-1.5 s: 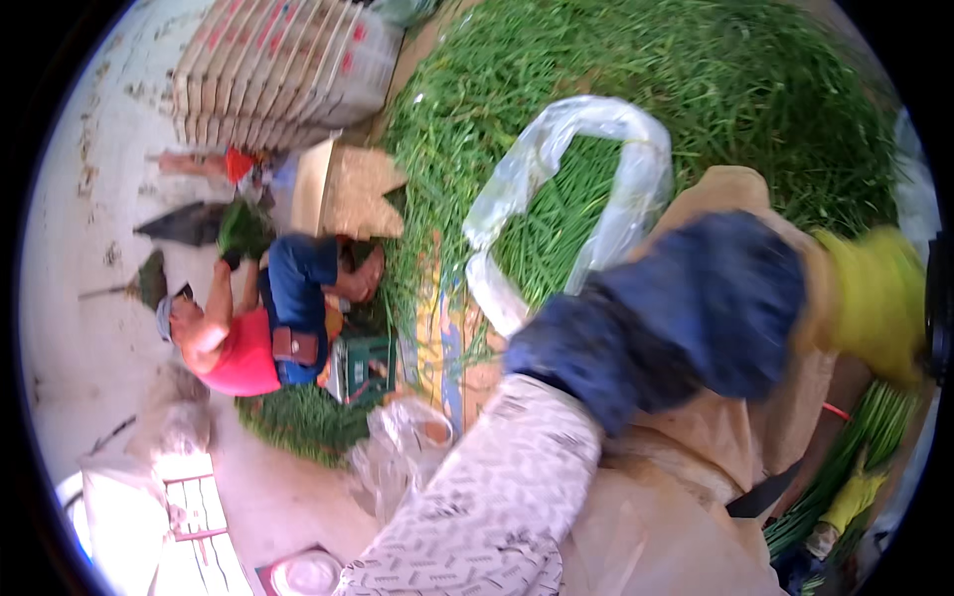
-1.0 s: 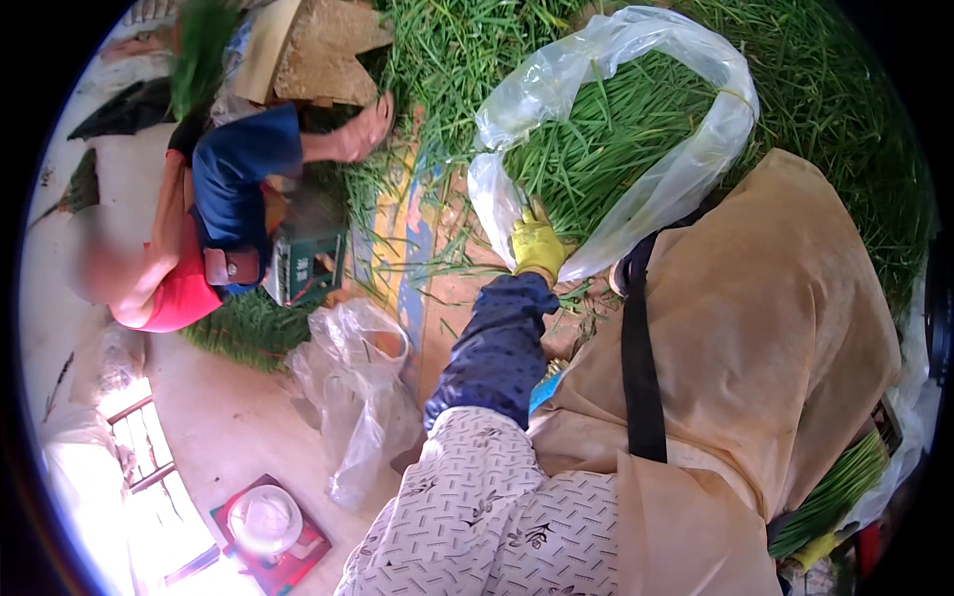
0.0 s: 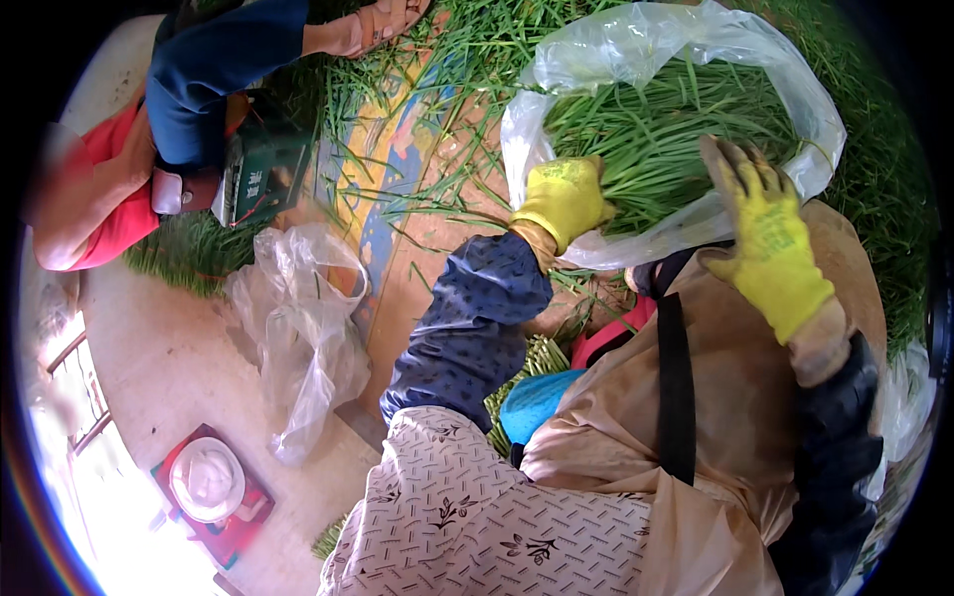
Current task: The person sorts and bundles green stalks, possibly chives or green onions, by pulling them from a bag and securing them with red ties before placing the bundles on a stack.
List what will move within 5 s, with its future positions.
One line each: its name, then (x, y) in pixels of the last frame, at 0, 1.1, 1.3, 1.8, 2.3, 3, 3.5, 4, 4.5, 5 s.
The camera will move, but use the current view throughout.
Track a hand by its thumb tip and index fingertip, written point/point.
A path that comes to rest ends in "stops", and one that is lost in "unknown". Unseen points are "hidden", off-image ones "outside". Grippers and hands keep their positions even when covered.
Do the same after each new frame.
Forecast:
bunch of green chives: (656, 161) (851, 382) (868, 464) (832, 466) (833, 349) (790, 417) (773, 405) (807, 391) (781, 378) (782, 367)

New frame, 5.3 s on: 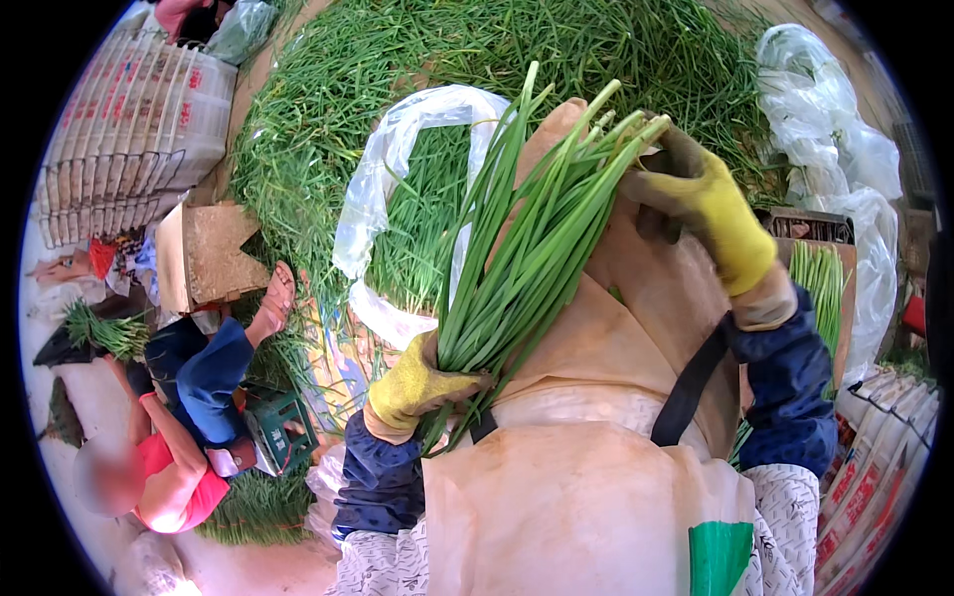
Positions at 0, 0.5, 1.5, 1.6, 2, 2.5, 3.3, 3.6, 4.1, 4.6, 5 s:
bunch of green chives: (525, 261) (498, 227) (510, 247) (515, 254) (511, 253) (516, 249) (524, 255) (528, 257) (530, 251) (538, 269) (538, 266)
left hand: (489, 384)/(490, 353) (500, 366)/(498, 326) (468, 378)/(480, 330) (469, 386)/(484, 341) (481, 393)/(490, 339) (477, 399)/(487, 336) (495, 377)/(497, 341) (491, 385)/(493, 343) (493, 387)/(494, 331) (506, 390)/(502, 346) (506, 380)/(501, 352)
right hand: (634, 177)/(626, 151) (648, 143)/(634, 136) (648, 125)/(638, 110) (683, 112)/(666, 100) (630, 176)/(635, 98) (721, 76)/(698, 93) (708, 63)/(698, 47) (600, 108)/(595, 104) (708, 43)/(688, 42) (673, 136)/(655, 119) (726, 144)/(707, 131)

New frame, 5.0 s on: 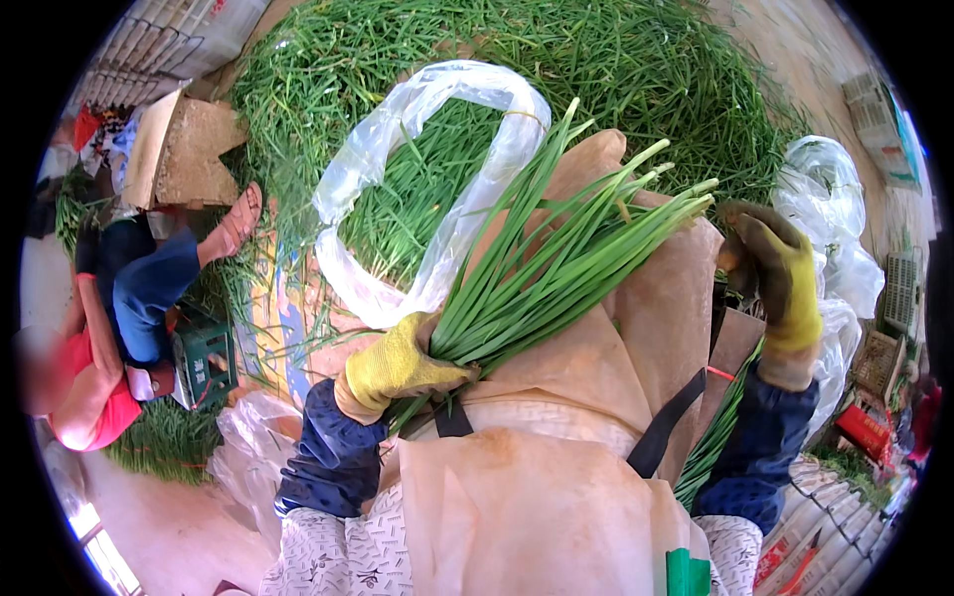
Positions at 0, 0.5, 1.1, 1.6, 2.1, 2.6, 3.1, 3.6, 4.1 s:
bunch of green chives: (540, 271) (548, 281) (604, 261) (602, 266) (596, 268) (630, 227) (830, 208) (755, 272) (750, 299)
left hand: (477, 377)/(474, 345) (478, 372)/(486, 332) (464, 309)/(540, 264) (463, 295)/(540, 269) (457, 303)/(523, 268) (521, 280)/(551, 204) (711, 322)/(752, 260) (785, 148)/(788, 110) (553, 32)/(641, 57)
right hand: (754, 224)/(739, 206) (640, 235)/(647, 218) (841, 225)/(824, 197) (696, 200)/(681, 169) (856, 212)/(830, 188) (660, 363)/(621, 349) (839, 245)/(798, 168) (719, 362)/(693, 311) (731, 404)/(692, 338)

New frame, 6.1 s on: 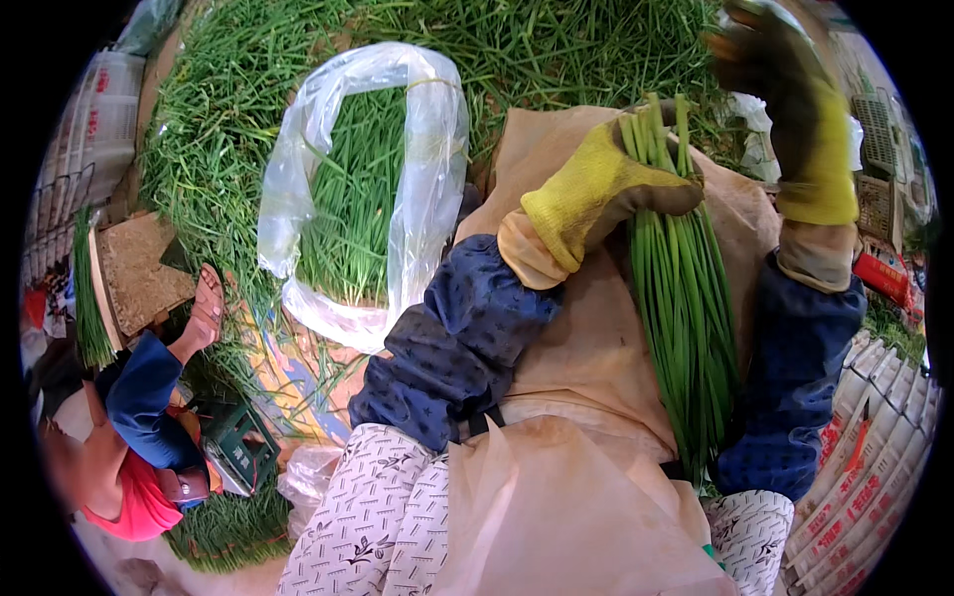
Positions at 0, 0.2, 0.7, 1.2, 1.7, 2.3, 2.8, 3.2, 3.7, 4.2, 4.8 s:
bunch of green chives: (678, 291) (669, 328) (749, 283) (824, 337) (762, 344) hidden hidden hidden hidden hidden hidden
large stack of trimmed chives: (767, 299) (767, 299) (767, 299) (767, 299) (767, 299) (748, 327) (764, 329) (751, 313) (752, 323) (830, 383) (830, 383)
left hand: (684, 185)/(692, 157) (653, 166)/(664, 153) (807, 177)/(814, 169) (863, 164)/(863, 160) (842, 289)/(846, 273) (796, 285)/(789, 267) (792, 296)/(797, 284) (776, 302)/(771, 289) (779, 295)/(770, 282) (847, 335)/(835, 309) (451, 285)/(417, 270)
right hand: (742, 59)/(712, 25) (632, 153)/(594, 96) (704, 318)/(765, 271) (811, 335)/(815, 323) (771, 310)/(768, 298) (783, 267)/(788, 246) (799, 300)/(805, 291) (726, 316)/(784, 317) (751, 332)/(794, 326) (709, 310)/(714, 290) (780, 268)/(789, 242)

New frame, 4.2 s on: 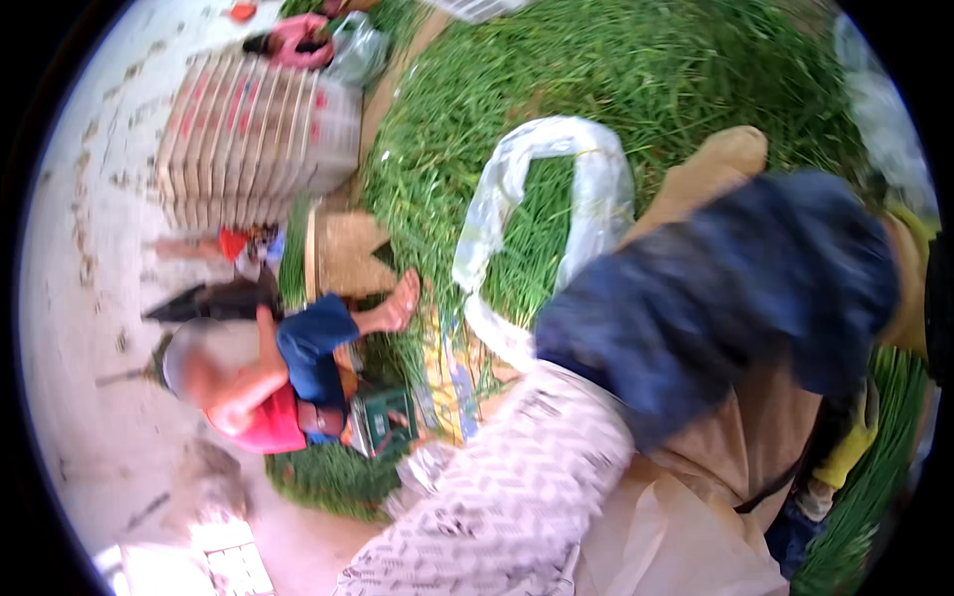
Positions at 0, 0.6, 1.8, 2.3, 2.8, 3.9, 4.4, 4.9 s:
bunch of green chives: hidden hidden (552, 260) (536, 266) (518, 280) (535, 242) (635, 268) (640, 282)
left hand: (915, 384)/(912, 357) (618, 339)/(594, 320) (520, 309)/(508, 311) (516, 303)/(504, 299) (533, 328)/(534, 342) (467, 180)/(516, 159) (566, 433)/(619, 377) (574, 401)/(597, 376)
right hand: (836, 403)/(846, 381) (896, 343)/(907, 311) unknown

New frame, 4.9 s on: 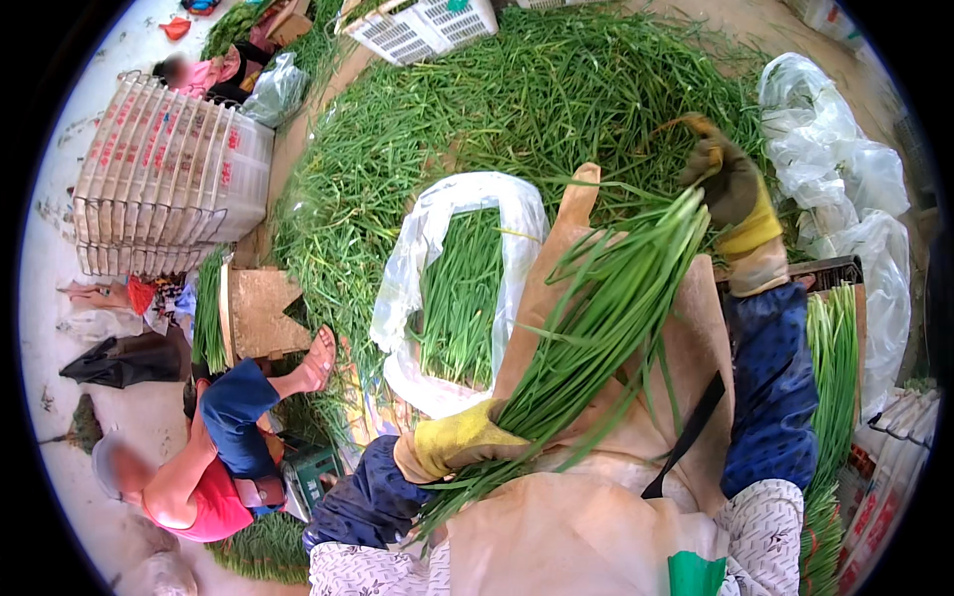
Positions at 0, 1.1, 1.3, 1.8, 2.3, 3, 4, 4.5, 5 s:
bunch of green chives: (589, 335) (583, 374) (583, 356) (576, 351) (587, 345) (553, 330) (556, 313) (564, 336) (580, 351)
left hand: (542, 454)/(553, 426) (514, 449)/(512, 391) (522, 460)/(514, 392) (511, 453)/(495, 381) (515, 448)/(512, 396) (494, 447)/(514, 400) (489, 453)/(518, 423) (491, 443)/(511, 429) (510, 455)/(523, 440)
right hand: (724, 135)/(695, 118) (601, 277)/(594, 246) (668, 153)/(667, 126) (614, 268)/(606, 228) (728, 152)/(727, 130) (747, 171)/(748, 169) (635, 309)/(611, 262) (689, 288)/(655, 261) (809, 153)/(809, 169)

